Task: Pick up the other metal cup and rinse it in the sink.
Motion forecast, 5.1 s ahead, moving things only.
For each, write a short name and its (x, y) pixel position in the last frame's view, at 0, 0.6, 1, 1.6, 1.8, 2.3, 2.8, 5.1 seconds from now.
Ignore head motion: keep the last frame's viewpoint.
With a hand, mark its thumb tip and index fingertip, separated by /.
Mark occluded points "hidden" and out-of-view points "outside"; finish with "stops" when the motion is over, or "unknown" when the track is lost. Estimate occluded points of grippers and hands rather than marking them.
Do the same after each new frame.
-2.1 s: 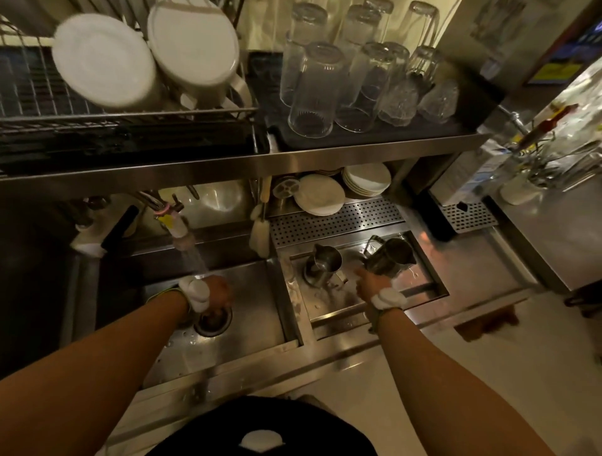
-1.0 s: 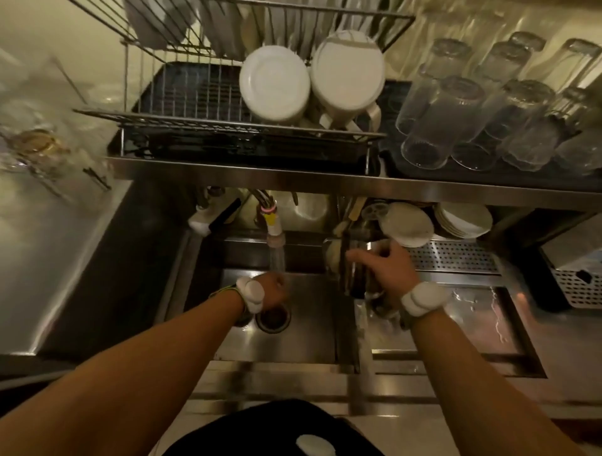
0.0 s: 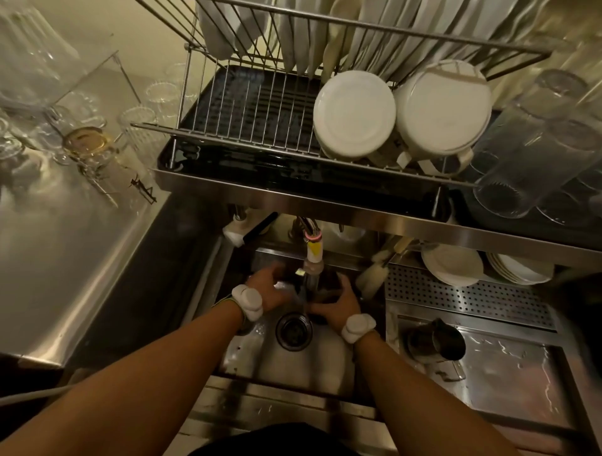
large metal cup with handle: (315, 290) (309, 303) (306, 303) (315, 300) (317, 300) (314, 303) (302, 326) (311, 303)
left hand: (295, 297)/(290, 266) (265, 296)/(267, 287) (275, 288)/(269, 290) (271, 290)/(270, 282) (271, 293)/(270, 283) (270, 293)/(265, 279) (274, 294)/(272, 303) unknown
right hand: (307, 313)/(325, 280) (298, 314)/(316, 293) (295, 317)/(310, 303) (295, 315)/(316, 299) (300, 313)/(318, 296) (300, 318)/(314, 302) (308, 299)/(289, 319) (294, 315)/(314, 287)

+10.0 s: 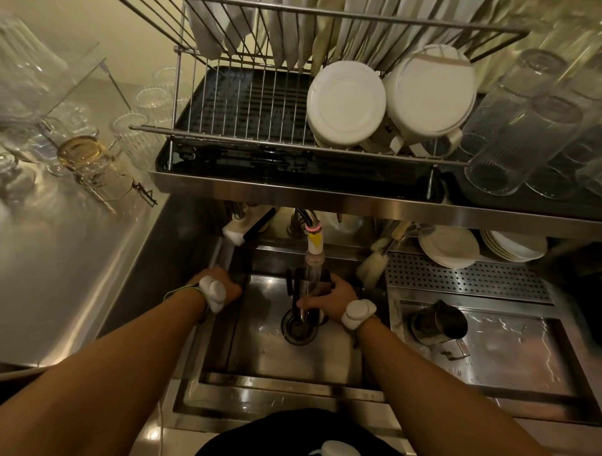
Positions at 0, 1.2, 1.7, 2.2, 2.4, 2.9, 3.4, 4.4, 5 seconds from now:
large metal cup with handle: (313, 294) (315, 290) (304, 281) (322, 290) (301, 292) (314, 286) (323, 292) (300, 282) (300, 282)
left hand: (240, 286)/(224, 280) (312, 287)/(315, 270) (297, 254)/(289, 270) (318, 281)/(308, 278) (292, 277)/(294, 289) (301, 262)/(306, 279) (308, 278)/(308, 290) (283, 259)/(288, 270) (286, 265)/(287, 280)
right hand: (296, 306)/(315, 282) (326, 270)/(318, 282) (317, 261)/(310, 270) (336, 269)/(326, 284) (314, 271)/(308, 280) (334, 270)/(318, 276) (336, 270)/(332, 270) (313, 276)/(312, 274) (311, 278)/(312, 273)

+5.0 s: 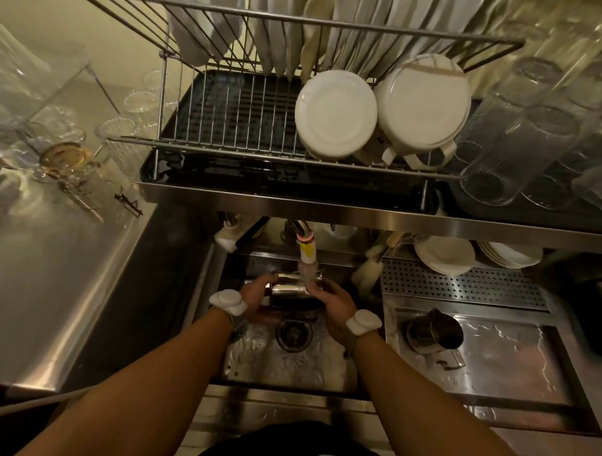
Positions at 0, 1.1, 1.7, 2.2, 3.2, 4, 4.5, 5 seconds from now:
large metal cup with handle: (294, 291) (319, 292) (304, 292) (318, 291) (300, 302) (313, 294) (309, 301) (312, 306)
left hand: (280, 273)/(281, 288) (315, 294)/(309, 286) (303, 284)/(286, 275) (317, 294)/(302, 285) (308, 287)/(303, 300) (274, 229)/(264, 225) (271, 222)/(264, 218) (270, 220)/(263, 215)
right hand: (305, 287)/(306, 281) (337, 291)/(337, 277) (319, 295)/(300, 293) (337, 295)/(317, 293) (325, 277)/(323, 270) (329, 291)/(327, 302) (330, 296)/(324, 301) (333, 301)/(329, 311)

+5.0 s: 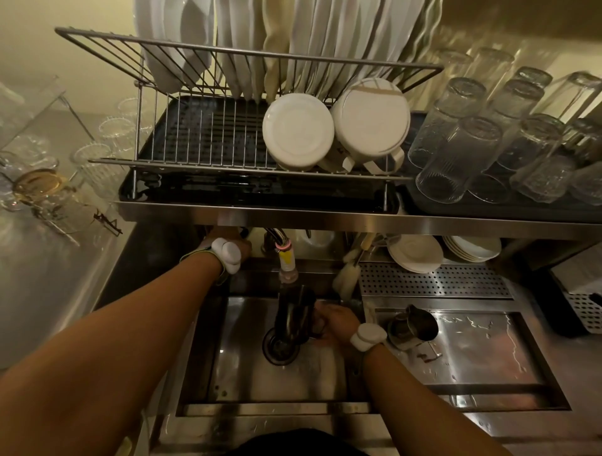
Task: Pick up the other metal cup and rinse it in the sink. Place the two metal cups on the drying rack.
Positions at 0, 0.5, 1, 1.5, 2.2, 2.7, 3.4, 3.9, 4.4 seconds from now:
large metal cup with handle: (294, 313) (294, 322) (297, 314) (301, 322) (329, 318) (339, 314) (327, 317) (281, 326) (257, 330)
small metal cup with handle: (412, 327) (412, 327) (412, 327) (412, 327) (412, 327) (413, 327) (390, 314) (341, 322) (330, 323)
left hand: (249, 233)/(241, 229) (266, 293)/(263, 287) (295, 349)/(299, 296) (301, 358)/(307, 298) (342, 345)/(326, 308) (350, 340)/(332, 298) (337, 344)/(321, 301) (292, 356)/(281, 308) (271, 361)/(255, 311)
right hand: (314, 306)/(311, 316) (319, 314)/(312, 320) (317, 335)/(306, 333) (320, 339)/(304, 336) (401, 365)/(415, 372) (401, 344)/(417, 327) (388, 331)/(404, 312) (334, 340)/(359, 310) (312, 342)/(334, 302)

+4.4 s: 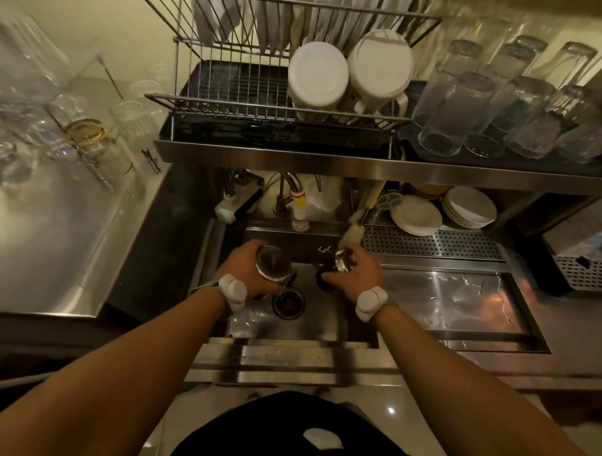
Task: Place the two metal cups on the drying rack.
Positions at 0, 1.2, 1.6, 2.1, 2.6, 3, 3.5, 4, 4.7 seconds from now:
large metal cup with handle: (274, 264) (276, 263) (257, 196) outside (133, 2) (145, 0) (171, 51) (176, 57) (181, 57)
small metal cup with handle: (337, 267) (352, 275) (357, 216) outside outside (256, 19) (247, 36) (248, 66) (251, 70)
left hand: (286, 288)/(271, 250) (297, 288)/(272, 248) (278, 235)/(255, 161) (171, 10)/outside (156, 59)/outside (163, 58)/outside (184, 95)/outside (190, 98)/(166, 6) (202, 101)/(164, 18)
right hand: (321, 277)/(341, 248) (337, 275)/(362, 249) (353, 199)/(374, 186) outside (209, 22)/outside (216, 50)/outside (213, 70)/(271, 15) (230, 80)/(265, 43) (247, 76)/(278, 52)

